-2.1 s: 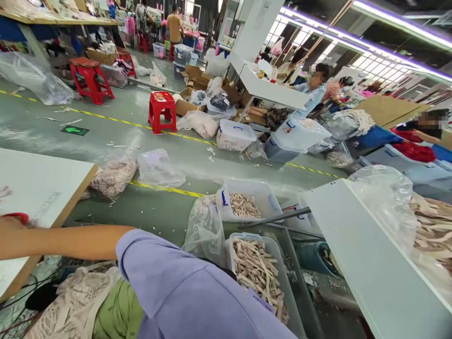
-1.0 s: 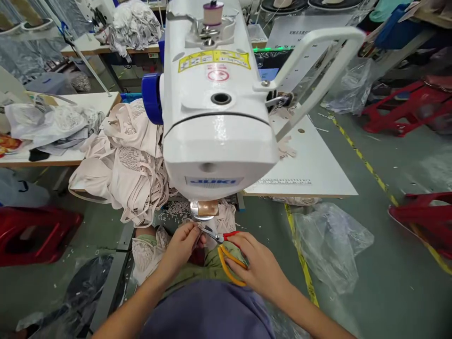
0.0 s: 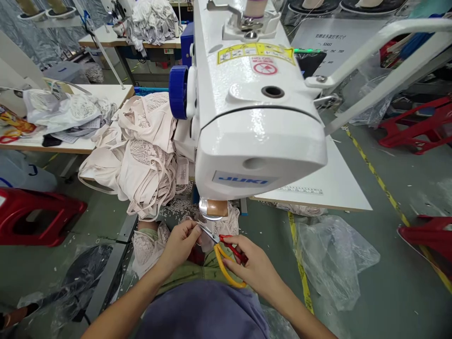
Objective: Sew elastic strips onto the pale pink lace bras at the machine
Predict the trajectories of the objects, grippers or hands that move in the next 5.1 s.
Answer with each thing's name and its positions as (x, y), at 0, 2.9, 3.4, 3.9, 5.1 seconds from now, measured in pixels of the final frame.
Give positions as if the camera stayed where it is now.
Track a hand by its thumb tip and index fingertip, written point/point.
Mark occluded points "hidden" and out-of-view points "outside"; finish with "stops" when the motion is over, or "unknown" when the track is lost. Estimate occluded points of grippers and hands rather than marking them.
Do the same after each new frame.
red and yellow scissors: (225, 250) hidden (277, 162) stops
pale pink lace bra: (220, 229) (202, 219) (203, 220) (206, 218) (215, 221)
left hand: (203, 225)/(199, 240) (206, 229)/(209, 207) (202, 227)/(205, 203) (205, 229)/(205, 203) (228, 264)/(225, 234)

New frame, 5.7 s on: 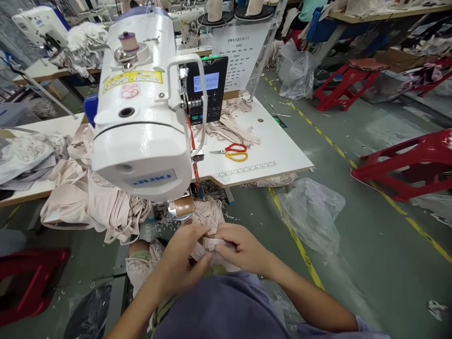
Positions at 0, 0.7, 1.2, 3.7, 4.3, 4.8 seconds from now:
pale pink lace bra: (210, 231) (205, 247) (205, 223) (214, 226) (204, 223) (204, 225)
pale pink elastic strip: hidden hidden hidden (230, 122) (222, 219) (206, 197)
left hand: (205, 253)/(211, 233) (215, 269)/(195, 240) (182, 250)/(179, 236) (198, 231)/(195, 222) (218, 246)/(218, 253) (191, 223)/(199, 210)
right hand: (216, 244)/(221, 253) (209, 246)/(201, 247) unknown

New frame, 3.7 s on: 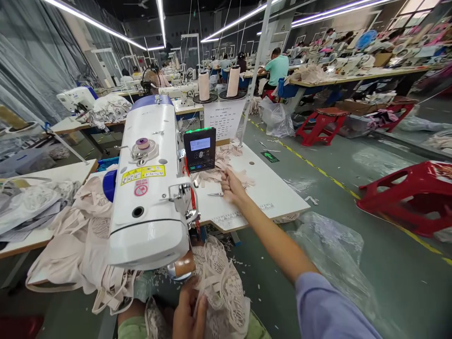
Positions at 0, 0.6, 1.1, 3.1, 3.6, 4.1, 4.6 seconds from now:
pale pink lace bra: (219, 287) (207, 284) (207, 290) (194, 316) (194, 316) (196, 292) (197, 287)
pale pink elastic strip: (226, 173) (227, 281) (207, 254) hidden hidden hidden hidden
left hand: (201, 295)/(198, 280) (225, 319)/(225, 330) (194, 287)/(201, 271) (184, 276)/(193, 266) (181, 281)/(191, 266) (174, 283)/(180, 278) (178, 279)/(185, 277)
right hand: (221, 167)/(218, 177) (217, 241)/(220, 243) (212, 246)/(207, 248) unknown

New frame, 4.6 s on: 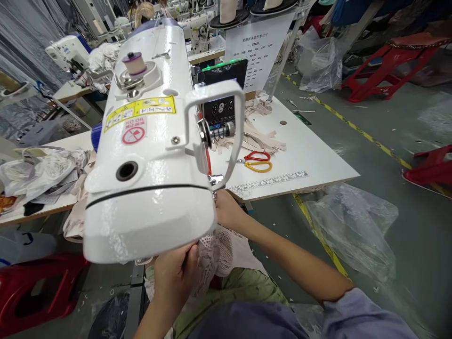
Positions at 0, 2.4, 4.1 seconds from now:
pale pink lace bra: (215, 256) (207, 258) (214, 269)
left hand: (194, 247)/(201, 245) (183, 238)/(187, 246) (168, 258)/(170, 248)
right hand: (201, 205)/(206, 207) (202, 201)/(200, 202) (288, 198)/(295, 204)

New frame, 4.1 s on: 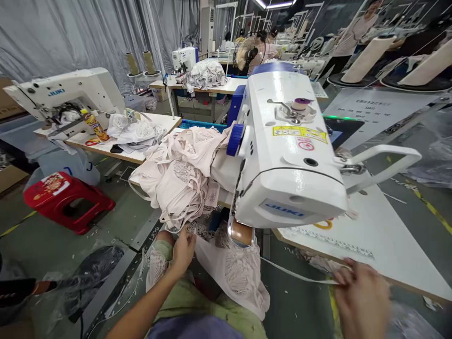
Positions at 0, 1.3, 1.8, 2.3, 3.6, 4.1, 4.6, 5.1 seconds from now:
pale pink lace bra: (233, 268) (278, 261) (274, 263) (271, 266) (261, 273) (259, 274) (257, 267) (253, 259)
pale pink elastic strip: (297, 274) hidden hidden (246, 265) (261, 263) (261, 268) (255, 236) (251, 233)
right hand: (352, 256)/(353, 268) (246, 284)/(241, 280) unknown

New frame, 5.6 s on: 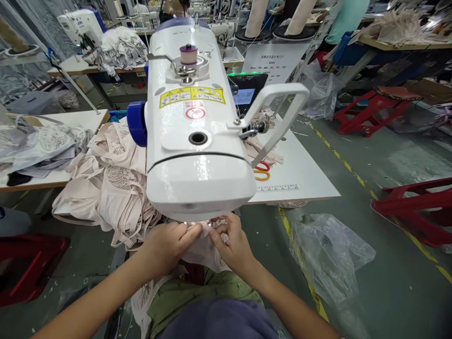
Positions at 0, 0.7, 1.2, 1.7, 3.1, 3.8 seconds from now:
pale pink lace bra: (205, 250) (218, 244) (225, 244) (221, 245) (202, 264) (207, 266)
pale pink elastic strip: (205, 226) hidden hidden hidden (182, 249) (181, 249)
left hand: (181, 234)/(197, 227) (190, 235)/(197, 230) (191, 237)/(202, 229) (189, 237)/(198, 228) (171, 253)/(174, 259) (178, 251)/(182, 261)
right hand: (211, 229)/(210, 215) (209, 212)/(199, 207) (210, 212)/(199, 204) (212, 214)/(204, 199) (177, 259)/(176, 259) (184, 258)/(177, 261)

